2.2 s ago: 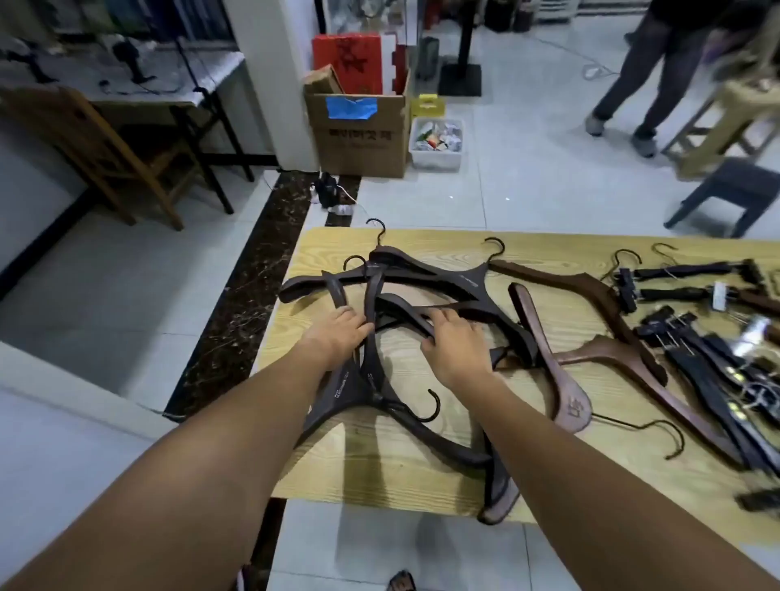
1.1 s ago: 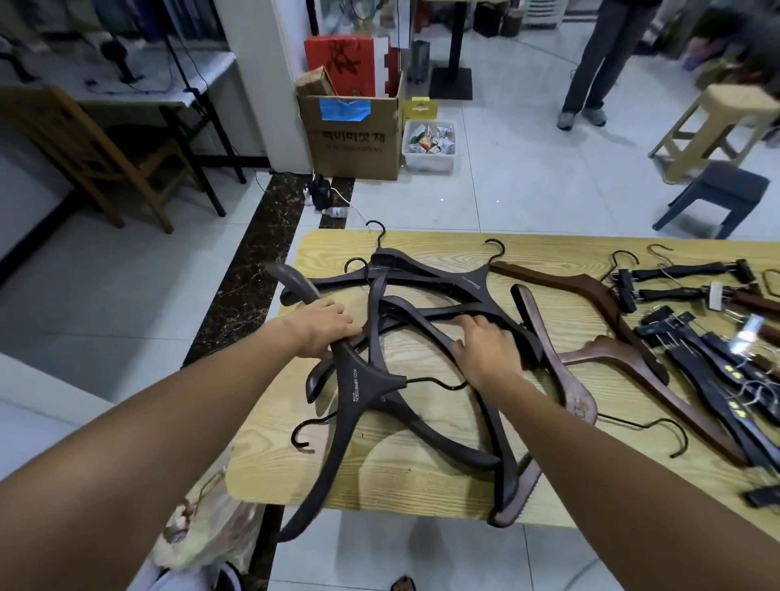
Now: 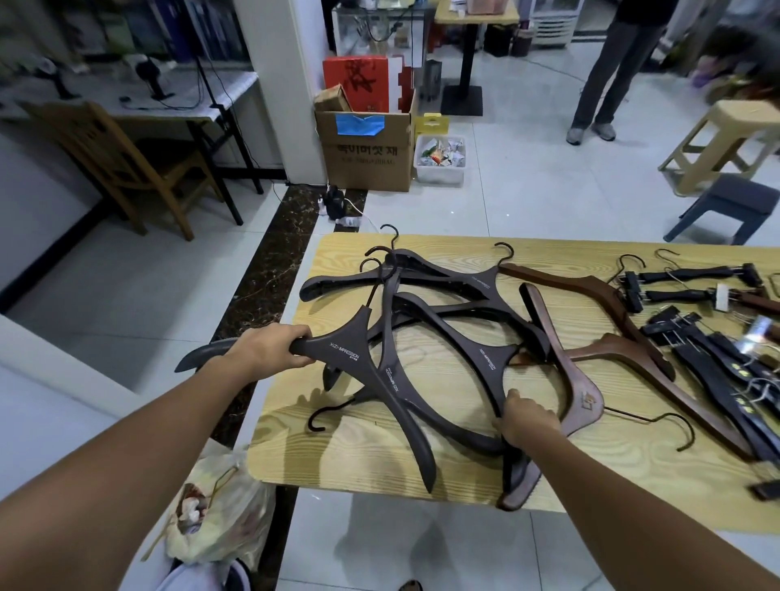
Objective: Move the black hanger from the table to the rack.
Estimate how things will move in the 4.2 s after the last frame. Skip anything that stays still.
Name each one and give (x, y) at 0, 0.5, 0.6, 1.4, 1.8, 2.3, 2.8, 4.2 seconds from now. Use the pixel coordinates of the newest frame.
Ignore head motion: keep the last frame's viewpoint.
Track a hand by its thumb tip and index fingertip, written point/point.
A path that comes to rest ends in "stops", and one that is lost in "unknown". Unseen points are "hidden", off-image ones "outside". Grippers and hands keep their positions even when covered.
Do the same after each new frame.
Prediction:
black plastic hanger: (347, 349) (360, 337) (363, 334) (369, 328) (372, 326) (382, 323) (387, 317) (375, 208)
black plastic hanger: (490, 361) (494, 355) (495, 350) (497, 309) (533, 286) (568, 274) (596, 265) outside
left hand: (313, 354)/(309, 347) (326, 344)/(322, 338) (328, 342)/(324, 335) (328, 335)/(326, 322) (330, 334)/(327, 322) (342, 328)/(338, 316) (347, 324)/(345, 311) (340, 230)/(317, 219)
right hand: (502, 411)/(513, 399) (514, 413)/(515, 405) (514, 400)/(518, 397) (493, 375)/(506, 366) (491, 328)/(502, 333) (542, 295)/(539, 305) (546, 276)/(555, 284) (534, 112)/(535, 106)

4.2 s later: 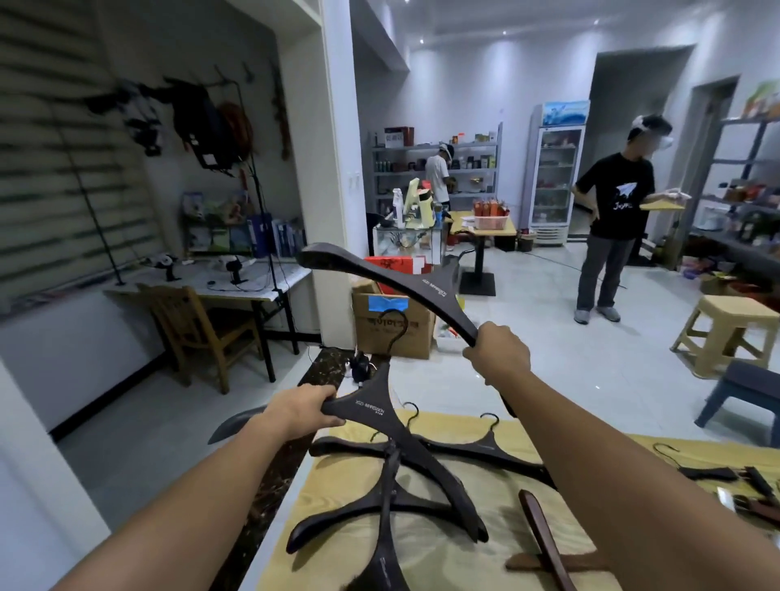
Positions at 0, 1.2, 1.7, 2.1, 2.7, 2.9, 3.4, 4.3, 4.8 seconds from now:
black plastic hanger: (372, 405) outside hidden hidden hidden hidden hidden hidden hidden
black plastic hanger: (439, 286) (97, 424) hidden hidden hidden hidden hidden hidden hidden
left hand: (345, 419)/(330, 409) outside unknown
right hand: (479, 348)/(481, 342) (238, 474)/(253, 451) outside unknown

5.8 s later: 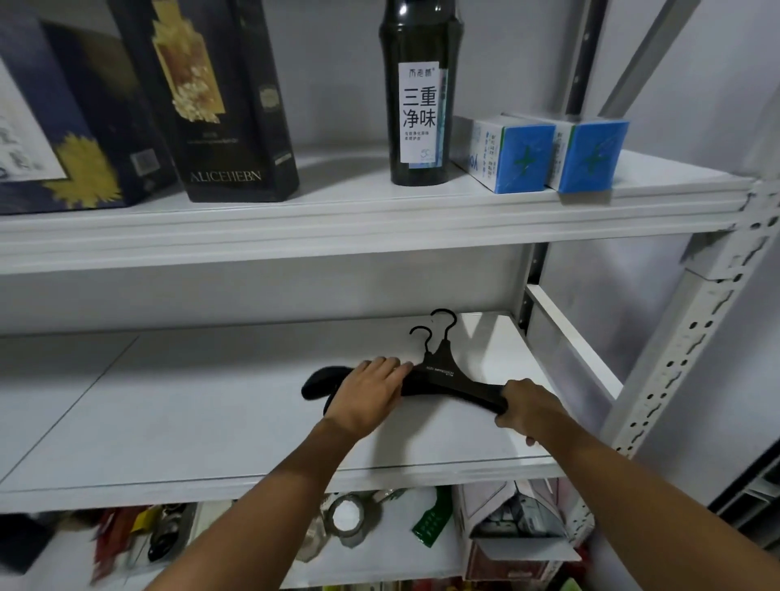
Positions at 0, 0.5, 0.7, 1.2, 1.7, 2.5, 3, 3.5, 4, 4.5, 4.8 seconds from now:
black plastic hanger: (441, 372) (441, 401) (440, 399) (441, 386) (441, 373) (439, 411) (439, 411) (439, 411) hidden hidden hidden
left hand: (401, 386)/(410, 363) (406, 400)/(400, 375) (410, 408)/(400, 380) (407, 400)/(397, 371) (410, 390)/(399, 364) (444, 352)/(440, 330) (564, 358)/(563, 337) outside unknown
right hand: (503, 420)/(506, 408) (504, 431)/(505, 422) (494, 427)/(501, 413) (474, 405)/(476, 367) (479, 394)/(477, 358) (497, 363)/(517, 337) (643, 366)/(647, 356) unknown

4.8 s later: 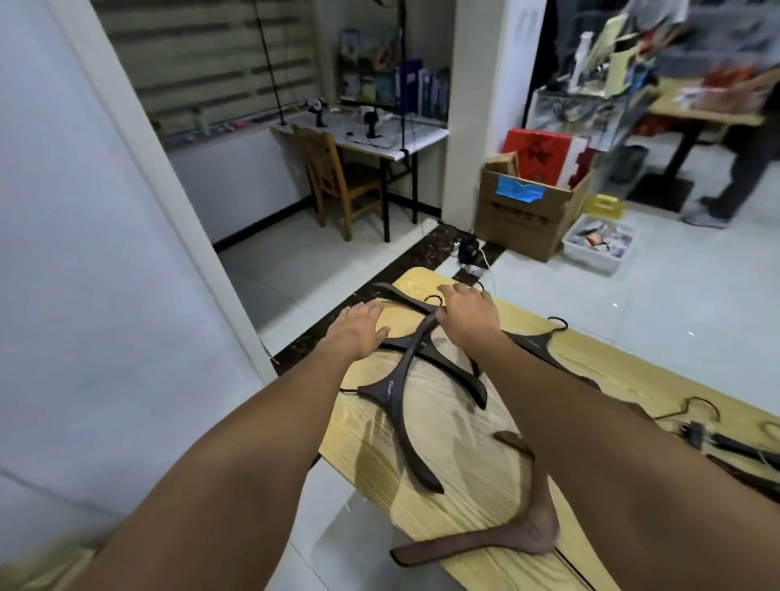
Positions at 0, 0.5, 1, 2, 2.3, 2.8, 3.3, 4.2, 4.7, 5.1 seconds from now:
black plastic hanger: (388, 392) (388, 392) (385, 393) (345, 383) (299, 357) (303, 357) (328, 356) (327, 356) (298, 329) (220, 324)
black plastic hanger: (420, 345) (420, 345) (420, 345) (420, 345) (420, 345) (420, 345) (419, 342) (404, 338) (389, 253) (336, 182)
left hand: (387, 324)/(380, 298) (411, 383)/(392, 359) (416, 426)/(380, 403) (321, 423)/(316, 417) (266, 383)/(259, 380) (268, 375)/(264, 370) (297, 368)/(291, 363) (289, 374)/(284, 372) (255, 359)/(246, 358) (172, 366)/(155, 371)
right hand: (441, 304)/(443, 286) (447, 344)/(448, 326) (445, 362)/(442, 349) (443, 314)/(446, 306) (432, 315)/(440, 304) (438, 351)/(443, 342) (439, 368)/(447, 353) (437, 361)/(436, 356) (412, 289)/(423, 282) (369, 235)/(372, 224)

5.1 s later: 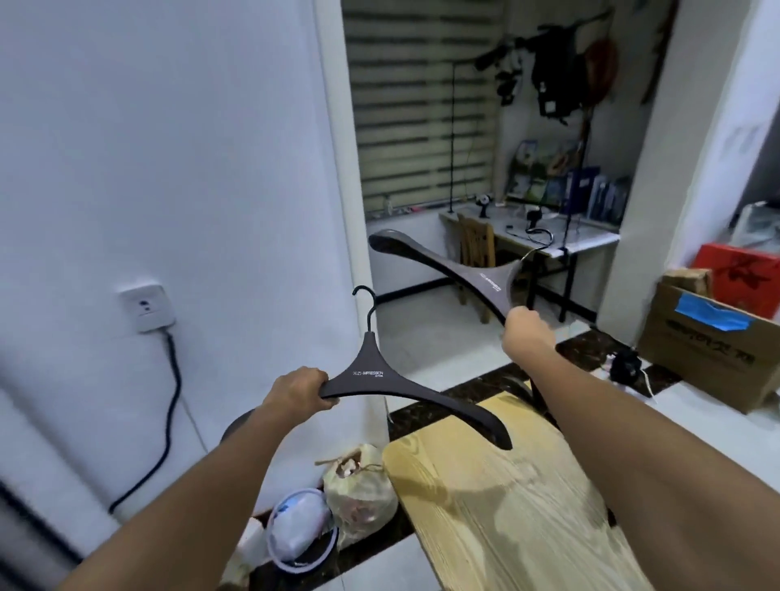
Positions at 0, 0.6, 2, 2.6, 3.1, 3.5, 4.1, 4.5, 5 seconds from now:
black plastic hanger: (369, 373) (189, 405) hidden hidden hidden hidden hidden hidden hidden
black plastic hanger: (494, 281) (253, 298) hidden hidden hidden hidden hidden hidden hidden
left hand: (334, 395)/(322, 395) (138, 461)/(122, 450) unknown
right hand: (514, 333)/(520, 324) (295, 340)/(308, 339) unknown

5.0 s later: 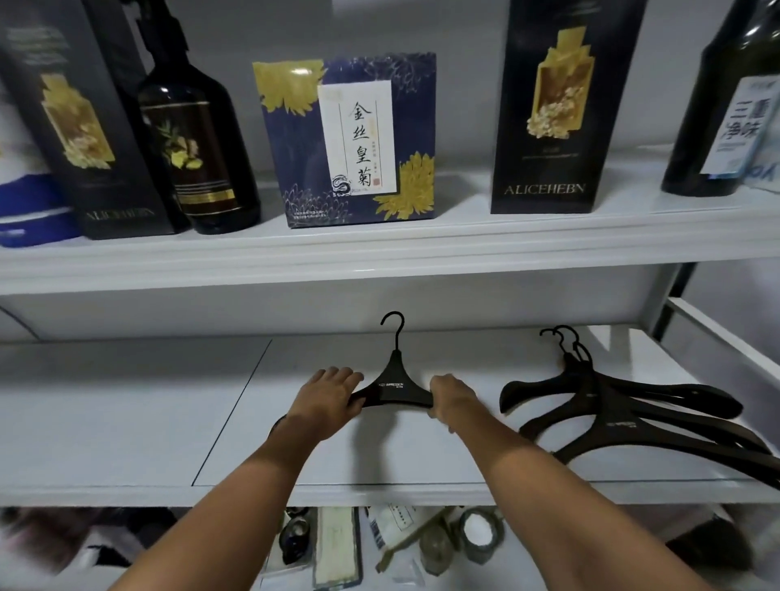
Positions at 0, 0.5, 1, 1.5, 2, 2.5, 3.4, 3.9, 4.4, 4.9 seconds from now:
black plastic hanger: (394, 385) (400, 371) (398, 368) (395, 365) (390, 364) (389, 377) (389, 377) hidden hidden hidden
left hand: (364, 392)/(364, 368) (373, 370)/(369, 341) (363, 369)/(360, 343) (359, 373)/(358, 347) (369, 364)/(366, 337) (456, 332)/(454, 298) outside unknown
right hand: (435, 411)/(435, 401) (439, 393)/(437, 384) (441, 388)/(435, 377) (438, 387)/(430, 376) (420, 363)/(427, 340) (489, 332)/(504, 298) unknown

